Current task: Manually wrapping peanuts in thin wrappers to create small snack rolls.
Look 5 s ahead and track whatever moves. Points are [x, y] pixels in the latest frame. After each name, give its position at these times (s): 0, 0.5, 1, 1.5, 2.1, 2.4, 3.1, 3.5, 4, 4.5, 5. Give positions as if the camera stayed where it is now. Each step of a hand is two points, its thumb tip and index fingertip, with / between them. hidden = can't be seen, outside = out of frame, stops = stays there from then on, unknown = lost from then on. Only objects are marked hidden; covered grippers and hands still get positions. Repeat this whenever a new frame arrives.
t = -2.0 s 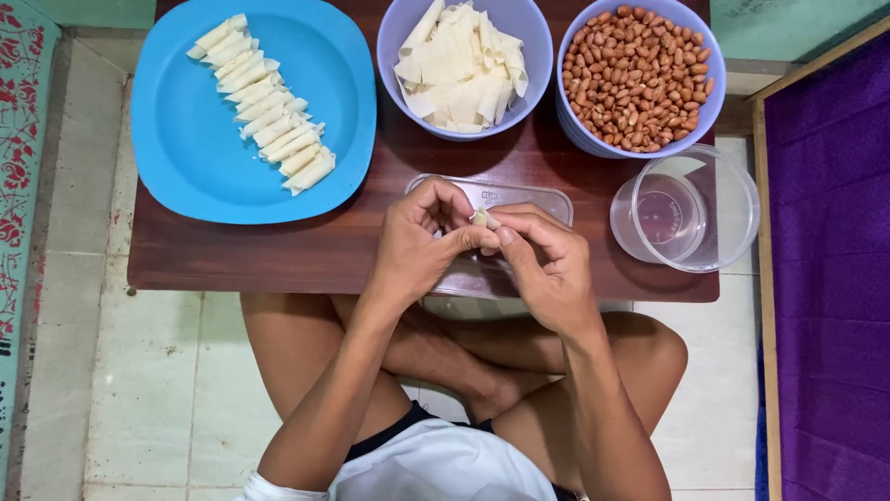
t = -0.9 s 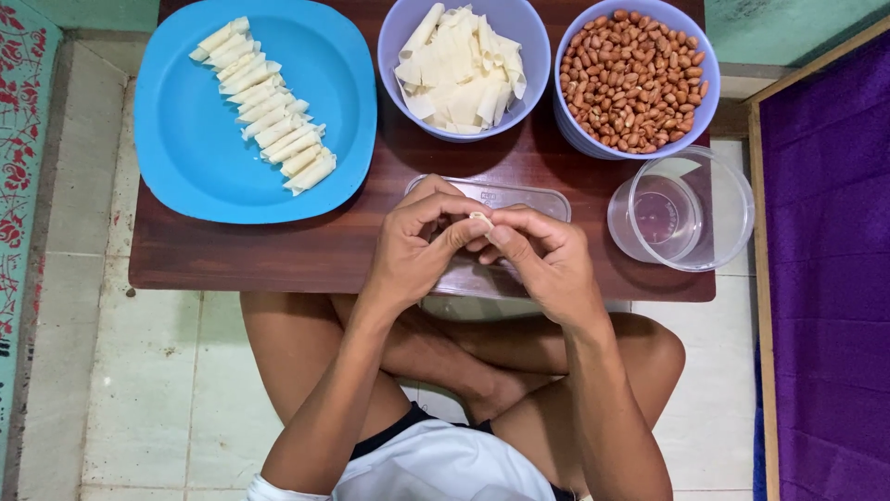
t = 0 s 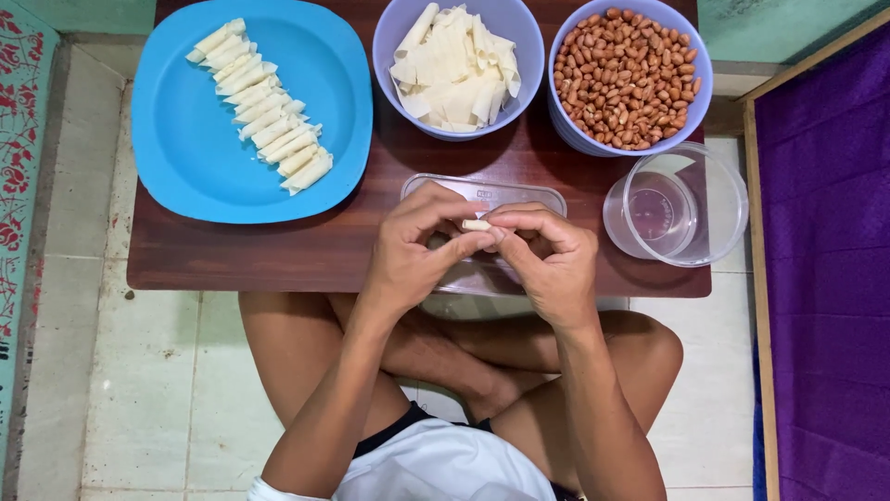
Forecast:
left hand: [490, 236]/[481, 208] [490, 235]/[491, 221] [477, 222]/[479, 213] [482, 231]/[483, 217] stops
right hand: [496, 229]/[495, 220] [495, 233]/[498, 220] [512, 224]/[511, 211] [492, 228]/[493, 217] [485, 231]/[489, 211] [485, 233]/[491, 208] [492, 226]/[497, 214] [498, 226]/[505, 212] [494, 230]/[502, 207] [490, 231]/[493, 216] [488, 231]/[490, 213]

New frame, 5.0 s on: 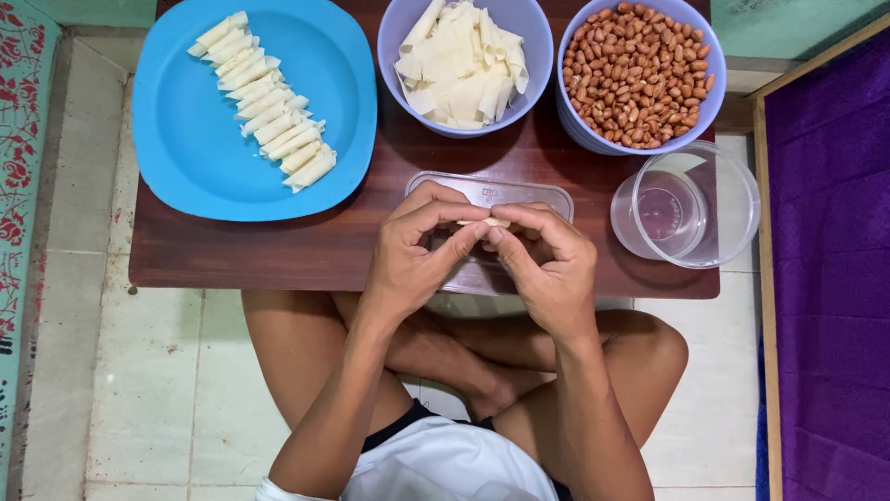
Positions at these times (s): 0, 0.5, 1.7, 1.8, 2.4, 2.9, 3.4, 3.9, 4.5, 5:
small wrapped peanut roll: [484, 223] [489, 223] [495, 225] [495, 227] [474, 223] [340, 211] [252, 175] [264, 174] [254, 174] [271, 189]
left hand: [486, 228]/[487, 214] [485, 226]/[489, 214] [494, 239]/[486, 193] [494, 237]/[496, 214] [475, 231]/[480, 215] [340, 219]/[347, 204] [249, 165]/[249, 171] [258, 167]/[253, 169] [274, 170]/[274, 168] [382, 187]/[382, 177]
right hand: [493, 230]/[494, 212] [494, 226]/[495, 217] [507, 231]/[516, 211] [501, 232]/[508, 213] [496, 225]/[500, 214] [369, 213]/[357, 199] [267, 146]/[252, 146] [283, 147]/[273, 149] [313, 173]/[301, 167] [453, 180]/[448, 169]

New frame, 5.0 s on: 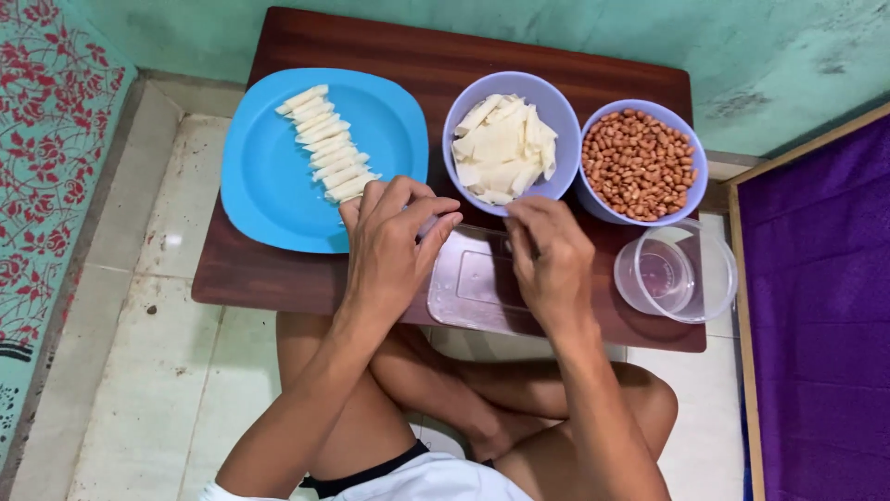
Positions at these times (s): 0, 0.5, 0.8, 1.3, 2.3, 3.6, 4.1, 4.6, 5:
purple bowl of wrappers: [510, 142] [517, 172] [520, 172] [524, 172] [540, 180] [540, 180] [521, 171] [518, 183] [517, 188]
flat thin white wrapper: hidden [515, 167] [517, 166] [522, 171] [552, 240] [550, 226] [556, 228] [525, 225] hidden
left hand: [459, 217]/[459, 210] [497, 198]/[501, 184] [502, 183]/[501, 155] [501, 176]/[498, 173] [523, 244]/[560, 194] [505, 205]/[511, 174] [460, 192]/[475, 152] [461, 207]/[483, 178] [465, 216]/[485, 192]
right hand: [511, 219]/[508, 209] [509, 249]/[508, 241] [510, 248]/[508, 240] [517, 247]/[512, 238] [556, 239]/[561, 211] [561, 231]/[549, 231] [559, 240]/[566, 222] [533, 228]/[537, 216] [524, 191]/[538, 175]

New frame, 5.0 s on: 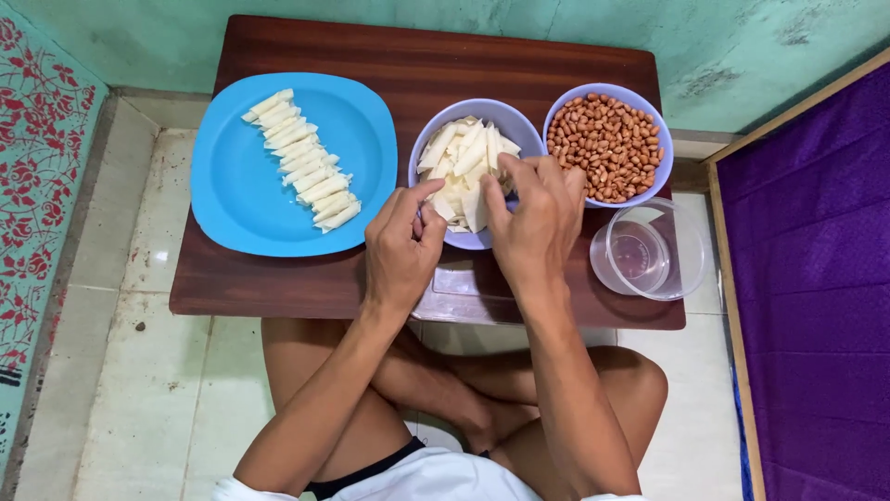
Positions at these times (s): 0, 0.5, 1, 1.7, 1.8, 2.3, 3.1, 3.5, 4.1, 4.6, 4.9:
purple bowl of wrappers: [477, 173] [465, 155] [471, 120] stops
curled thin white wrapper: [494, 150] [509, 172] [502, 220] [488, 256] [483, 253] [494, 247] [493, 234] [488, 236] [490, 243] [497, 240] [489, 245]
left hand: [427, 205]/[444, 178] [416, 175]/[428, 155] [466, 197]/[462, 193] [480, 241]/[484, 248] [492, 253]/[491, 248] [480, 246]/[494, 229] [493, 250]/[490, 227] [495, 252]/[493, 227] [489, 242]/[491, 236] [486, 240]/[489, 235] [493, 245]/[488, 221]
right hand: [487, 176]/[500, 158] [521, 195]/[513, 193] [517, 237]/[511, 234] [497, 254]/[494, 248] [497, 253]/[492, 250] [508, 249]/[512, 241] [516, 252]/[522, 245] [509, 253]/[519, 236] [500, 255]/[509, 237] [521, 245]/[514, 231] [504, 255]/[518, 230]

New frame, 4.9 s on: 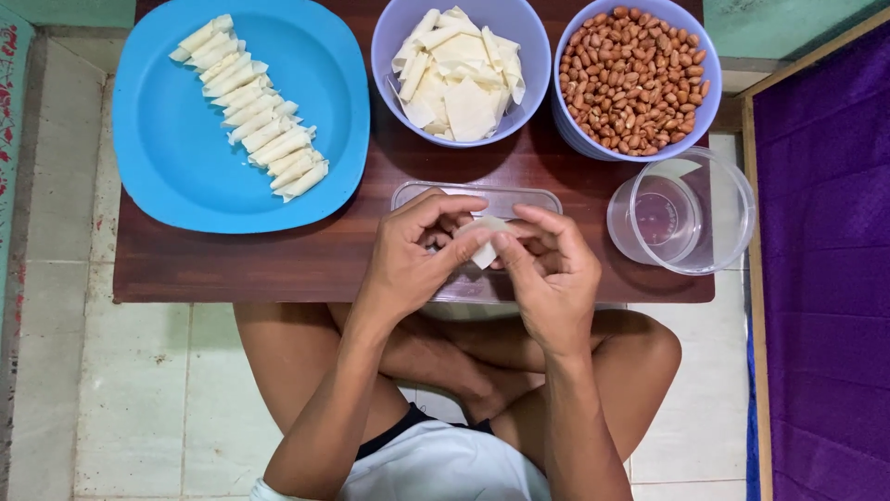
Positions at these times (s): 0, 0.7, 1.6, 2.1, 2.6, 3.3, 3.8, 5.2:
left hand: [490, 235]/[485, 203] [475, 222]/[484, 214] [486, 231]/[489, 220] [469, 213]/[477, 209] [477, 226]/[477, 223] [474, 223]/[486, 211] [478, 236]/[486, 217] [476, 227]/[480, 215]
right hand: [504, 242]/[522, 210] [493, 235]/[500, 221] [508, 235]/[515, 216] [502, 241]/[511, 212] [486, 234]/[491, 226] [499, 233]/[504, 213] [506, 232]/[511, 216] [482, 244]/[507, 198]

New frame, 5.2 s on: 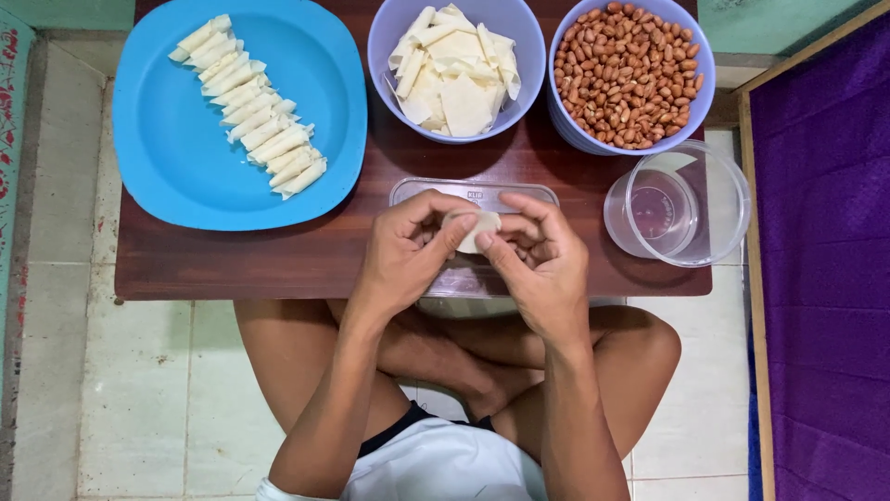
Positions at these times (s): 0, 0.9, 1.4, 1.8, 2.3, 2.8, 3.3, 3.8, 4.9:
curled thin white wrapper: [478, 231] [478, 226] [479, 218] [489, 204] [488, 224] [488, 249] [481, 233] [480, 230] [505, 224]
left hand: [473, 222]/[478, 210] [470, 210]/[481, 207] [463, 209]/[475, 203] [459, 210]/[472, 200] [478, 233]/[475, 200] [475, 239]/[480, 233] [472, 231]/[472, 235] [468, 208]/[453, 241] [463, 212]/[469, 200]
right hand: [480, 240]/[504, 194] [495, 225]/[499, 211] [500, 220]/[504, 210] [517, 222]/[513, 210] [517, 229]/[521, 203] [482, 255]/[510, 207] [501, 227]/[511, 194] [499, 231]/[507, 201] [517, 242]/[504, 231]

